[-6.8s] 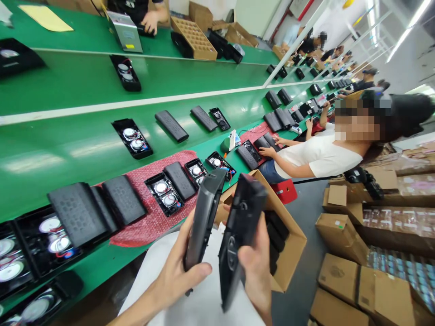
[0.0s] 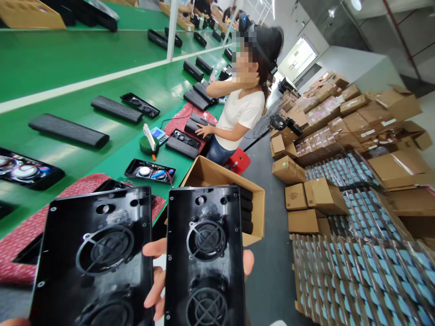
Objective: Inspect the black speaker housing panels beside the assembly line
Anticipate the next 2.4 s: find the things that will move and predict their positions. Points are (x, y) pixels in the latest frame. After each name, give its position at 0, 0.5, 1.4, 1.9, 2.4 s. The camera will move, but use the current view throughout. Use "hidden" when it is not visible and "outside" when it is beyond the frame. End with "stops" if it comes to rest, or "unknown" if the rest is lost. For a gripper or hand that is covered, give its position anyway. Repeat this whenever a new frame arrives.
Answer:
black speaker housing panel: hidden hidden (127, 248) (86, 252) (26, 263)

